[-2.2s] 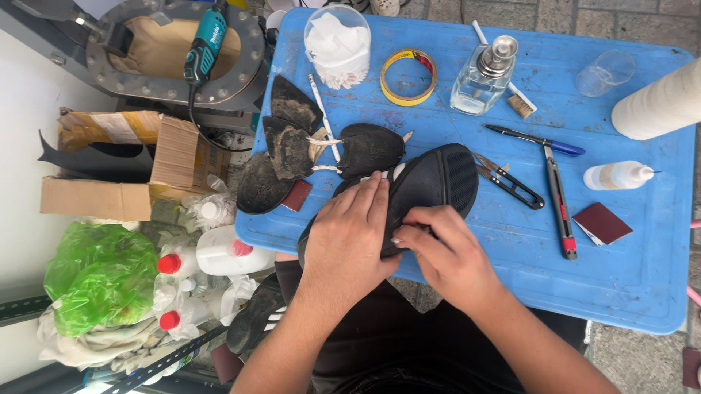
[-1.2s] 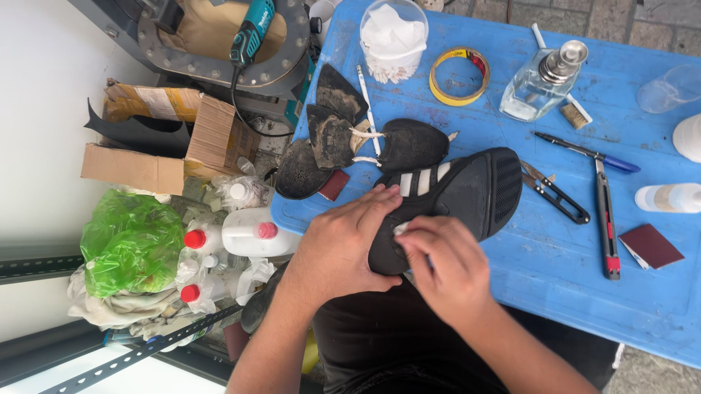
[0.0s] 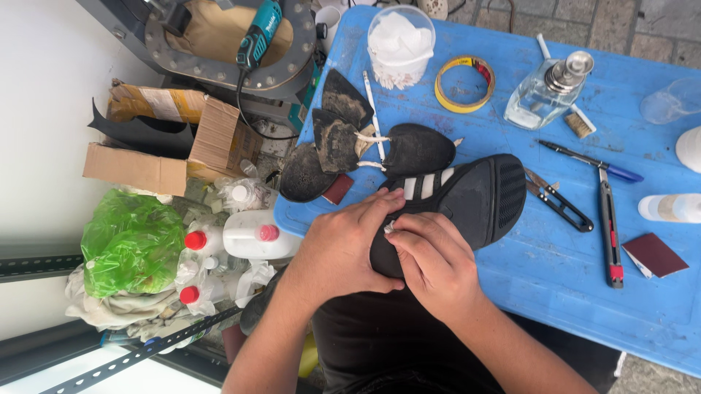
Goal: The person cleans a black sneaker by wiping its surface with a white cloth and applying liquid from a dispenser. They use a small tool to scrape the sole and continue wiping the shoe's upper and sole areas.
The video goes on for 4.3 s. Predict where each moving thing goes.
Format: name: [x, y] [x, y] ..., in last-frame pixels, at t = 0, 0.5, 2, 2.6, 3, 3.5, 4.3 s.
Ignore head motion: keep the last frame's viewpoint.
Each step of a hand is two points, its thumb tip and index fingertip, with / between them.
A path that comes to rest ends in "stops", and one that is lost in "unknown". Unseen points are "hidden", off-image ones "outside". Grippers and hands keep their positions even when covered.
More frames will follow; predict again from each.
small crumpled white cloth: [391, 228] [403, 231] [411, 235] [409, 232] [416, 251] [387, 248] [435, 249]
right hand: [398, 240]/[397, 235] [405, 245]/[406, 235] [407, 236]/[409, 221] [404, 235]/[408, 221] [426, 267]/[419, 252] [399, 256]/[398, 250] [453, 254]/[445, 250]

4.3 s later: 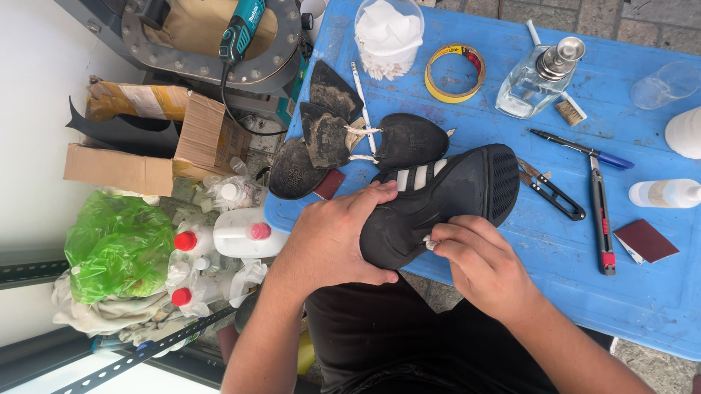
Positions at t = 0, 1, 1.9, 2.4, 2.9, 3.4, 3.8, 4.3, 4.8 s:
small crumpled white cloth: [429, 242] [438, 234] [449, 202] [444, 208] [424, 222] [395, 235] [401, 227] [522, 237] [499, 246]
left hand: [391, 279]/[391, 194] [389, 278]/[389, 198] [388, 278]/[384, 193] [390, 278]/[387, 193] [389, 280]/[386, 199] [389, 278]/[389, 195] [391, 277]/[390, 198] [408, 280]/[397, 198] [433, 225]/[420, 196]
right hand: [447, 246]/[439, 243] [446, 245]/[449, 242] [457, 207]/[453, 195] [460, 215]/[441, 199] [433, 229]/[426, 216] [404, 237]/[405, 227] [409, 233]/[409, 225] [527, 240]/[534, 226] [494, 251]/[501, 236]

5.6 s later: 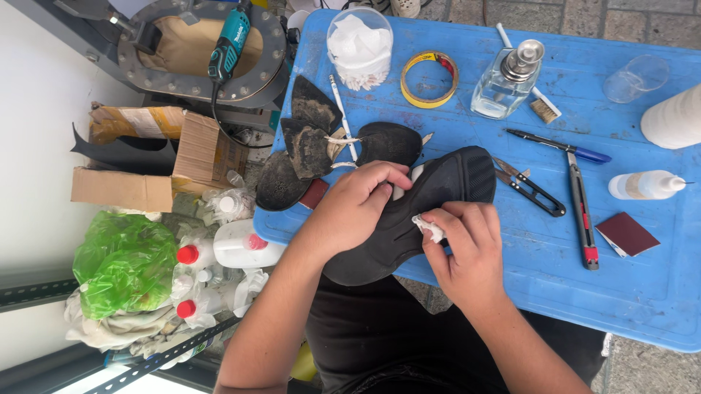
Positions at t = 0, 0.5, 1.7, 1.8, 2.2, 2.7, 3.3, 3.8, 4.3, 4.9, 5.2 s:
small crumpled white cloth: [428, 228] [418, 238] [381, 191] [369, 191] [351, 217] [346, 211] stops
black thread snips: [530, 188] [530, 188] [513, 180] [513, 182] [528, 188] [438, 257] [406, 242] [397, 242] [388, 236] [387, 237] [388, 230]
left hand: [394, 183]/[406, 182] [407, 174]/[416, 176] [369, 204]/[366, 196] [358, 206]/[357, 198] [345, 230]/[365, 211] [365, 235]/[365, 202] [370, 232]/[370, 203] stops
right hand: [425, 226]/[426, 213] [410, 243]/[411, 230] [498, 188]/[508, 180] [505, 190]/[519, 175] [521, 189]/[531, 179] [428, 259]/[431, 243] [404, 248]/[405, 233] [400, 249]/[399, 237] [398, 245]/[394, 231] stops

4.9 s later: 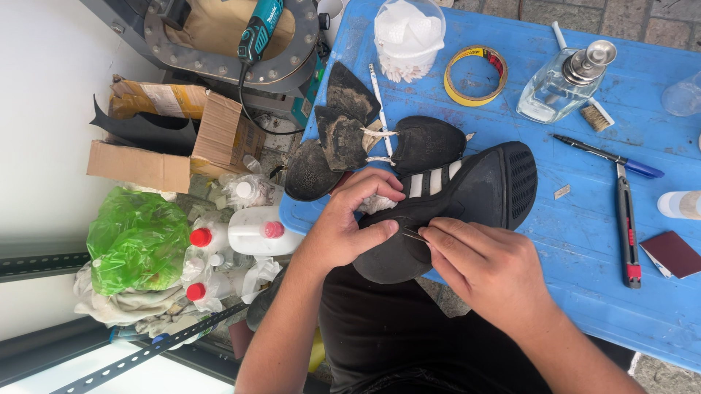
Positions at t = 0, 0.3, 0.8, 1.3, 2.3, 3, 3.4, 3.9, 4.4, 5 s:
small crumpled white cloth: [377, 204] [377, 203] [378, 203] [376, 205] [372, 205] [376, 194] [394, 203] [438, 228] [415, 239] [406, 226]
black thread snips: [419, 238] [420, 231] [418, 235] [420, 237] [428, 251] [556, 221] [570, 233] stops
left hand: [395, 228]/[398, 201] [396, 228]/[397, 202] [397, 228]/[400, 203] [394, 228]/[398, 204] [387, 227]/[393, 200] [387, 218]/[407, 200] [393, 214]/[378, 191] [383, 244]/[404, 212] [383, 235]/[399, 209] [390, 233]/[398, 208]
right hand: [429, 246]/[426, 230] [431, 244]/[427, 229] [433, 244]/[428, 230] [434, 245]/[426, 231] [440, 257]/[437, 244] [543, 222]/[557, 211] [412, 241]/[430, 201] [450, 224]/[461, 200] [412, 242]/[420, 222] [408, 241]/[406, 224]

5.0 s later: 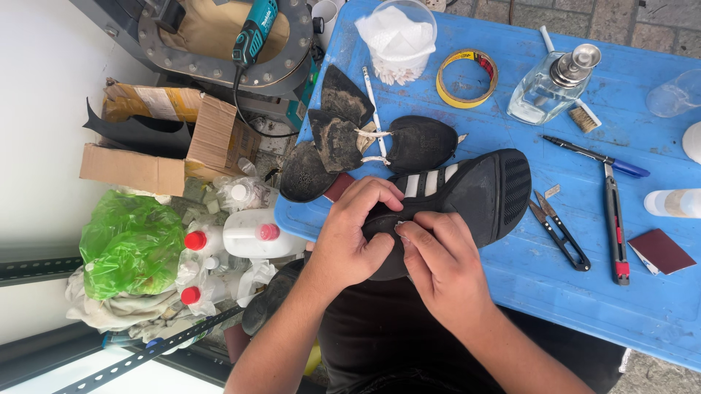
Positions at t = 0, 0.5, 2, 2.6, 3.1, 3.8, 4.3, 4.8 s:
small crumpled white cloth: [401, 227] [404, 226] [452, 216] [407, 237] [466, 219] [417, 233] [406, 267] [398, 256]
left hand: [385, 234]/[393, 208] [384, 232]/[392, 209] [369, 242]/[385, 214] [365, 238]/[380, 214] [363, 239]/[379, 216] [373, 232]/[385, 212] stops
right hand: [403, 242]/[401, 225] [403, 238]/[402, 224] [455, 222]/[458, 211] [409, 247]/[410, 235] [458, 220]/[468, 208] [427, 245]/[423, 232] [423, 266]/[406, 246] [409, 255]/[401, 247]

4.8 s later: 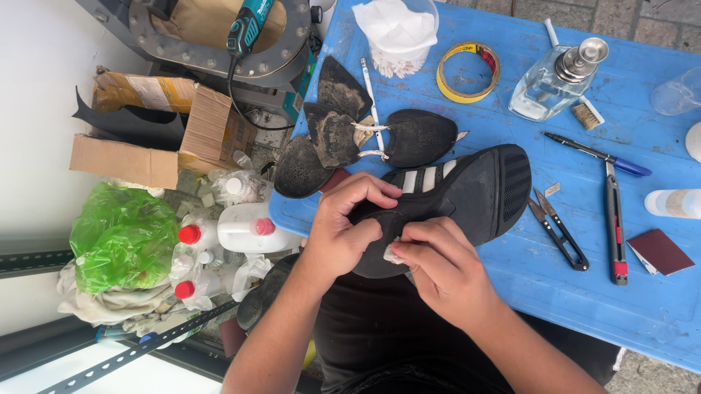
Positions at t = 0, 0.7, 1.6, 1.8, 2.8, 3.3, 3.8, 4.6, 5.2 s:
black sneaker with white stripes: [436, 210] [437, 210] [444, 214] [444, 214] [438, 212] [431, 216] [427, 222] stops
small crumpled white cloth: [394, 253] [383, 248] [487, 206] [466, 203] hidden hidden hidden hidden hidden
white textured wipe sheet: [394, 24] [394, 24] [394, 24] [394, 24] [394, 24] [399, 32] [390, 34] [387, 12] [432, 69]
left hand: [374, 227]/[385, 207] [350, 198]/[391, 207] [438, 229]/[438, 196] [480, 231]/[477, 187] [485, 224]/[475, 216] [386, 42]/[370, 32] [363, 8]/outside outside outside
right hand: [406, 252]/[397, 244] [387, 253]/[385, 241] [505, 199]/[507, 187] [509, 227]/[488, 195] unknown

